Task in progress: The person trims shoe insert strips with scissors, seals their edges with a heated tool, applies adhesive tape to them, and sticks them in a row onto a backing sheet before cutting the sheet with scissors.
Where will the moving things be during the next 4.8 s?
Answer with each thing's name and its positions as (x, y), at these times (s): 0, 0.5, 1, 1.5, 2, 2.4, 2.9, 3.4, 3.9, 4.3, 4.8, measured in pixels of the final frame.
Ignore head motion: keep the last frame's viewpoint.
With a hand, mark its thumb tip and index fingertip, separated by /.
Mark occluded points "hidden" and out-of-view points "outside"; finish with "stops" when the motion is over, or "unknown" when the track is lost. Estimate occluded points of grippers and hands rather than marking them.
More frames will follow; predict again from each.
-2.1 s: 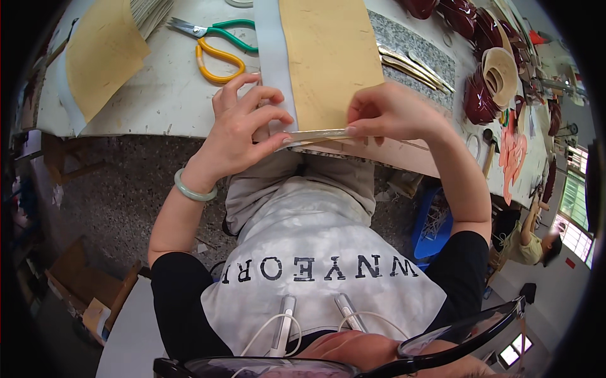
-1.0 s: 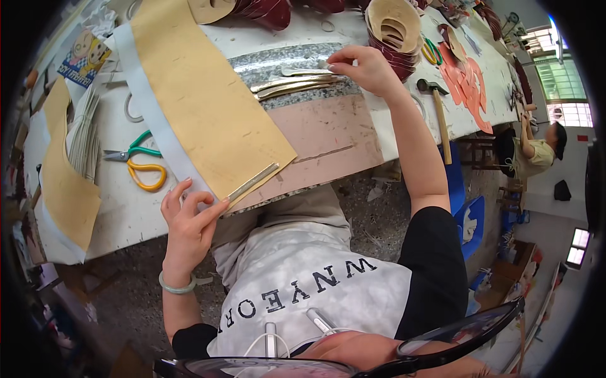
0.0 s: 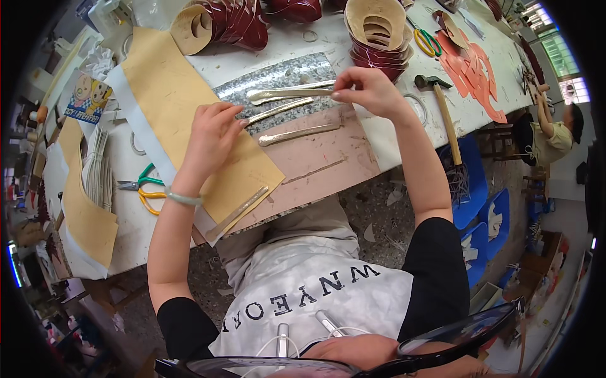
gold shoe strip: (293, 94) (298, 93) (292, 99) (303, 114) (303, 114) (291, 125) (265, 199) (233, 227) (228, 221) (211, 220) (215, 216)
gold shoe strip: (278, 111) (276, 83) (304, 166) (304, 166) (304, 166) (304, 166) (304, 166) (304, 166) (304, 166) hidden hidden
gold shoe strip: (292, 94) (301, 137) stops
gold shoe strip: (305, 86) (305, 86) (305, 86) (296, 86) (298, 102) (290, 104) stops
left hand: (242, 124)/(240, 110) (254, 110)/(246, 108) (279, 139)/(274, 128) (267, 376)/outside outside (272, 207)/(266, 172) (253, 202)/(256, 193) (255, 222)/(256, 212) (204, 225)/(212, 225) (199, 224)/(195, 215) (209, 221)/(204, 213)
right hand: (336, 100)/(336, 93) (327, 97)/(329, 87) (328, 101)/(326, 98) (326, 90)/(328, 86) (332, 95)/(327, 92) (311, 124)/(308, 119) (308, 185)/(294, 176) (266, 219)/(258, 214) (346, 219)/(351, 204) (237, 212)/(240, 204) (231, 206)/(242, 204)

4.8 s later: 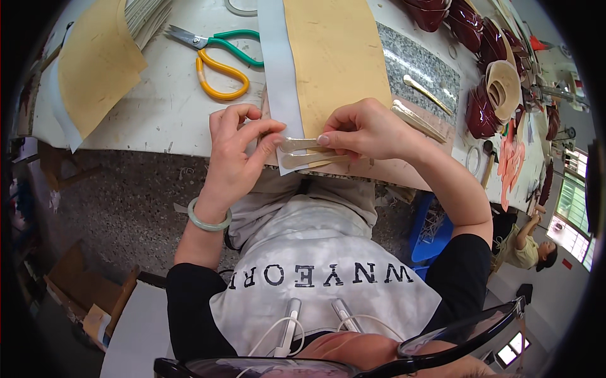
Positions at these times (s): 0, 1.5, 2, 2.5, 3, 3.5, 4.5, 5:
gold shoe strip: (312, 145) (336, 150) stops
gold shoe strip: hidden (349, 166) (324, 153) (322, 134) (308, 133) (327, 127) (332, 135) (335, 141)
gold shoe strip: (419, 124) (419, 124) (419, 124) hidden hidden hidden (371, 148) (341, 132)
left hand: (279, 142)/(279, 129) (357, 179)/(358, 174) (279, 153)/(285, 154) (273, 125)/(279, 111) (279, 128)/(279, 113) (283, 138)/(303, 131) (359, 149)/(363, 143) (265, 114)/(272, 110)
right hand: (322, 141)/(328, 144) (379, 179)/(378, 169) (423, 202)/(427, 200) (330, 135)/(336, 134) (311, 129)/(322, 135) (358, 130)/(373, 127) (382, 153)/(383, 142) (429, 175)/(430, 174)

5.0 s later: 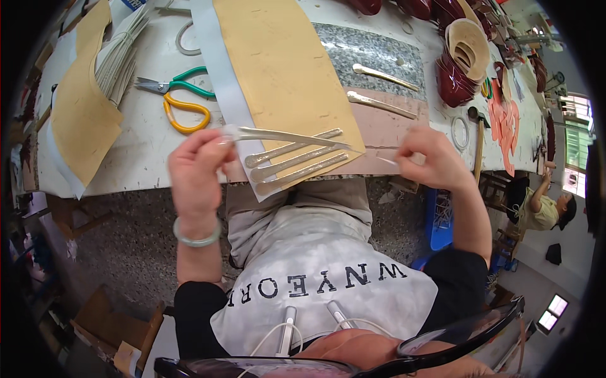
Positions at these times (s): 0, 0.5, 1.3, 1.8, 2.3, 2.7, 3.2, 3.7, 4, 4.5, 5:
gold shoe strip: (292, 138) (275, 132) (275, 142) (293, 134) stops
gold shoe strip: (385, 77) (385, 77) (385, 77) (385, 77) (374, 79) (310, 133) (303, 176) (307, 180) (266, 130) (269, 130) (277, 125)
left hand: (222, 139)/(228, 134) (229, 141)/(226, 126) (246, 147)/(235, 129) (246, 158)/(271, 141) (242, 118)/(255, 89) (282, 149)/(285, 130) (301, 184)/(301, 182) (261, 193)/(264, 194) (232, 143)/(230, 129) (232, 134)/(232, 122) (242, 135)/(241, 124)
right hand: (406, 157)/(407, 157) (288, 138)/(290, 131) (281, 143)/(289, 138) (321, 128)/(330, 122) (373, 86)/(378, 80) (331, 126)/(325, 116) (325, 182)/(312, 175) (393, 160)/(407, 147) (285, 142)/(287, 120) (268, 128)/(286, 132) (303, 118)/(309, 121)

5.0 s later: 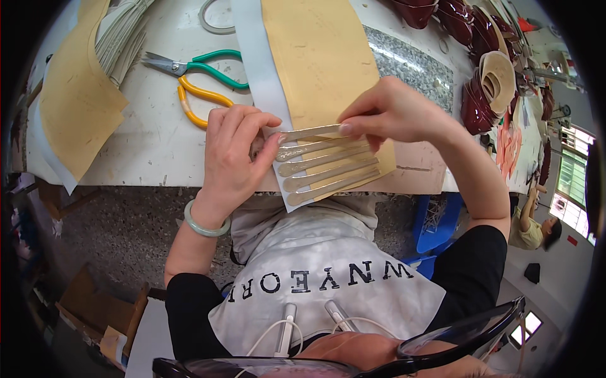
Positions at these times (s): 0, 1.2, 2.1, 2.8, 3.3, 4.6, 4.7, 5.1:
tan backing sheet with white edge: (311, 80) (311, 80) (311, 80) (311, 80) (311, 80) (316, 101) (312, 117) (292, 149)
gold shoe strip: (334, 186) (334, 186) (334, 186) (334, 186) (334, 186) (319, 229) (315, 245) (285, 270)
gold shoe strip: (331, 173) (331, 173) (331, 173) (331, 173) (331, 173) (319, 225) (315, 238) (284, 262)
gold shoe strip: (327, 159) (327, 159) (327, 159) (327, 159) (327, 159) (317, 218) (314, 230) (283, 251)
gold shoe strip: (322, 146) (322, 146) (322, 146) (322, 146) (322, 146) (309, 205) (306, 214) (279, 236)
gold shoe strip: (315, 132) (323, 129) (323, 129) (323, 129) (323, 129) (309, 191) (304, 200) (278, 222)
gold shoe strip: hidden (362, 165) (337, 156) (301, 121) (326, 114) (305, 177) (300, 185) (275, 210)
long-bladed scissors with green and yellow handles: hidden hidden hidden hidden hidden (531, 158) (499, 196) (394, 226)
left hand: (272, 136)/(274, 124) (358, 173)/(360, 166) (309, 166)/(311, 159) (267, 122)/(269, 110) (270, 133)/(296, 118) (259, 190)/(257, 168) (254, 197)/(253, 174) (237, 217)/(237, 195)
right hand: (344, 129)/(346, 132) (382, 176)/(379, 166) (358, 170)/(368, 155) (306, 121)/(316, 120) (353, 116)/(362, 113) (517, 141)/(511, 126) (488, 175)/(466, 157) (398, 225)/(374, 215)

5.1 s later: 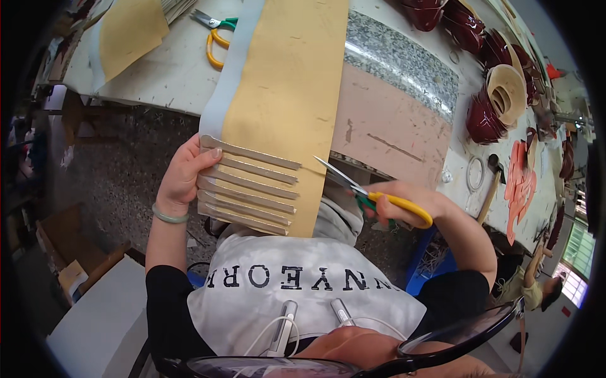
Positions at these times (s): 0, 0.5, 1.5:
gold shoe strip: (243, 222) (240, 221) (264, 228)
gold shoe strip: (244, 210) (243, 212) (267, 220)
gold shoe strip: (249, 183) (247, 185) (268, 193)
gold shoe strip: (252, 168) (246, 170) (265, 180)
gold shoe strip: (252, 154) (248, 156) (265, 166)
long-bladed scissors with green and yellow handles: (367, 196) (353, 176) (316, 170)
left hand: (217, 152)/(226, 135) (214, 154)/(223, 136) (234, 166)/(243, 135)
right hand: (374, 200)/(355, 200) (351, 189)/(351, 189) (303, 177)/(328, 186)

